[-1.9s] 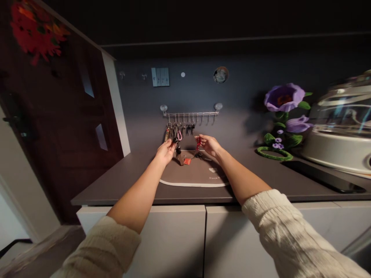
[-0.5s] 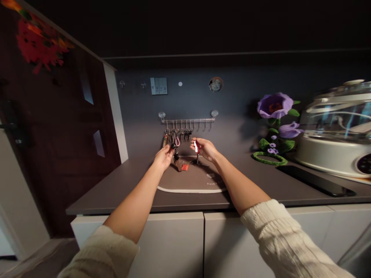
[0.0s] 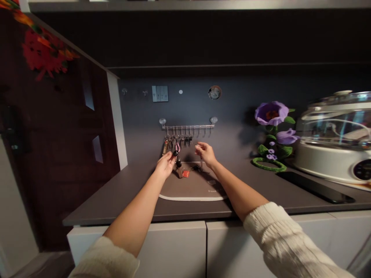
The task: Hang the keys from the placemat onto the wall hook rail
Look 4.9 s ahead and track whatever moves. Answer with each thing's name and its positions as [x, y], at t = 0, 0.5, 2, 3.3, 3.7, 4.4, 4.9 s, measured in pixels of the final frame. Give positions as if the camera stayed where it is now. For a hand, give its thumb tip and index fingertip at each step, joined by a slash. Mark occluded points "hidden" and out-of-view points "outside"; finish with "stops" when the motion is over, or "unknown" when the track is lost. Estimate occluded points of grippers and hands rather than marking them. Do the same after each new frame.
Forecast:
keys with red fob: [201, 160] hidden [194, 143] stops
black-headed key bunch: [178, 164] [179, 164] [178, 162] [187, 158] [192, 156] [188, 166] [185, 162]
left hand: [171, 155]/[170, 152] [173, 155]/[171, 152] [171, 154]/[169, 152] [176, 155]/[175, 154] [184, 158]/[182, 160] [189, 157]/[188, 157] [185, 154]/[184, 154]
right hand: [195, 146]/[198, 143] [196, 134]/[198, 133] [195, 152]/[195, 146] [192, 150]/[193, 150] [195, 146]/[196, 147] [188, 153]/[189, 155] [188, 155]/[189, 155]

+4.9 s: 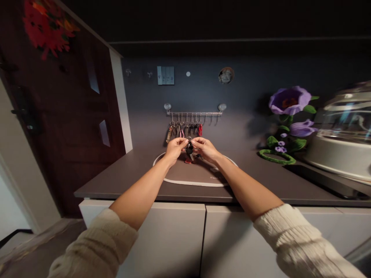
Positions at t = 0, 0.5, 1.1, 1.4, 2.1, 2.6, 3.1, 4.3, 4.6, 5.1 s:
black-headed key bunch: [190, 149] [192, 147] [206, 133] stops
dark keys on metal ring: [200, 155] [200, 155] [200, 155] [200, 155] [200, 155] [200, 155] [201, 155] [196, 150] [196, 150] [207, 144]
left hand: [189, 140]/[188, 141] [191, 142]/[190, 141] [186, 146]/[186, 152] [188, 147]/[187, 153] [189, 147]/[188, 153] [189, 148]/[188, 153] [191, 152]/[191, 154] [193, 150]/[194, 150] [192, 149]/[194, 149] [192, 150]/[194, 152]
right hand: [192, 142]/[193, 142] [196, 139]/[198, 141] [208, 125]/[210, 127] [209, 122]/[209, 122] [207, 125]/[207, 125] [211, 133]/[211, 132] [202, 154]/[204, 154] [198, 145]/[197, 146] [198, 144]/[197, 145] [209, 135]/[208, 136]

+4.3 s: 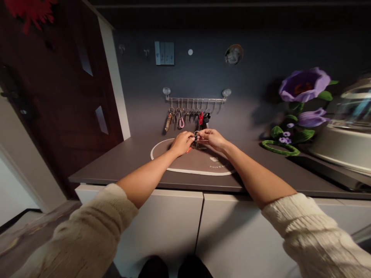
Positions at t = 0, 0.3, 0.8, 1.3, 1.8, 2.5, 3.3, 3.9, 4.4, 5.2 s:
dark keys on metal ring: [197, 139] [196, 138] [209, 132] [220, 117] [216, 114] [216, 117] [214, 118] stops
key with orange tag: [189, 150] [189, 150] [189, 150] [189, 150] [189, 150] [189, 150] [189, 150] [189, 150] [187, 147] [191, 138]
left hand: [194, 138]/[195, 138] [193, 137]/[195, 137] [192, 139]/[194, 141] [192, 139]/[193, 141] [192, 139]/[193, 141] [189, 136]/[191, 139] [181, 136]/[184, 138] [184, 144]/[186, 145] [185, 139]/[186, 141] [188, 132]/[190, 134]
right hand: [200, 133]/[198, 134] [199, 133]/[198, 134] [211, 122]/[210, 124] [222, 105]/[219, 108] [221, 107]/[219, 107] [219, 112]/[218, 111] unknown

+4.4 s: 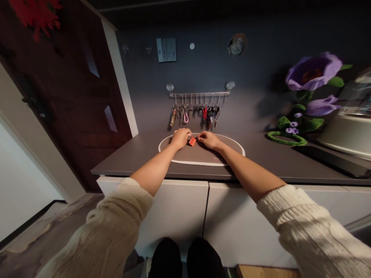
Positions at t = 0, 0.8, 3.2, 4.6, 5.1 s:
key with orange tag: [192, 141] [196, 132] [230, 105] [226, 107] [226, 107]
left hand: [190, 134]/[191, 136] [193, 127]/[195, 128] [198, 138]/[200, 139] [198, 141]/[187, 114] [186, 144]/[173, 119]
right hand: [199, 139]/[197, 138] [197, 128]/[197, 128] [230, 101]/[231, 103] [213, 134]/[224, 114] [212, 139]/[222, 117]

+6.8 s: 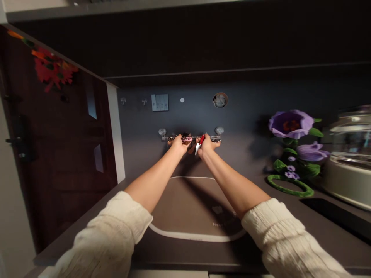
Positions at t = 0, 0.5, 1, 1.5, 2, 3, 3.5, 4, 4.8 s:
keys with red fob: [201, 141] [196, 166] [186, 200] hidden hidden hidden hidden hidden hidden
pink loop keychain: [187, 140] [188, 170] [168, 187] [168, 187] [168, 187] [168, 187] [168, 187] [167, 187] [167, 184]
keychain with tan pendant: [172, 140] [175, 159] [173, 206] stops
left hand: [181, 133]/[181, 132] [185, 159]/[179, 155] [180, 185]/[178, 186] [177, 157]/[169, 172] [160, 174]/[156, 200] [163, 179]/[168, 178] [167, 184]/[169, 187] [164, 180]/[166, 182] [166, 174]/[166, 175]
right hand: [207, 132]/[216, 135] [197, 154]/[207, 149] [204, 184]/[203, 183] [204, 151]/[207, 176] [213, 174]/[216, 199] [177, 178]/[174, 177] [177, 183]/[173, 182] [175, 184]/[172, 184] [176, 182]/[172, 178]

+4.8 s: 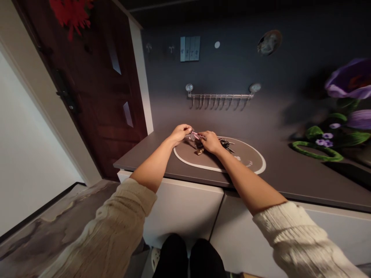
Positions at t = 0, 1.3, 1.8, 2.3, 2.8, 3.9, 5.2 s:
pink loop keychain: [194, 136] [195, 137] [195, 138] [192, 120] [189, 113] [190, 117] [190, 117]
left hand: [193, 130]/[192, 130] [199, 126]/[196, 127] [198, 127]/[196, 127] [188, 125]/[190, 129] [188, 126]/[190, 129] [187, 126]/[189, 129] [203, 138]/[206, 136]
right hand: [200, 137]/[197, 134] [202, 124]/[201, 125] [200, 127]/[201, 129] [200, 110]/[199, 112] [197, 103]/[194, 104] [197, 111]/[197, 110] [214, 139]/[211, 137]

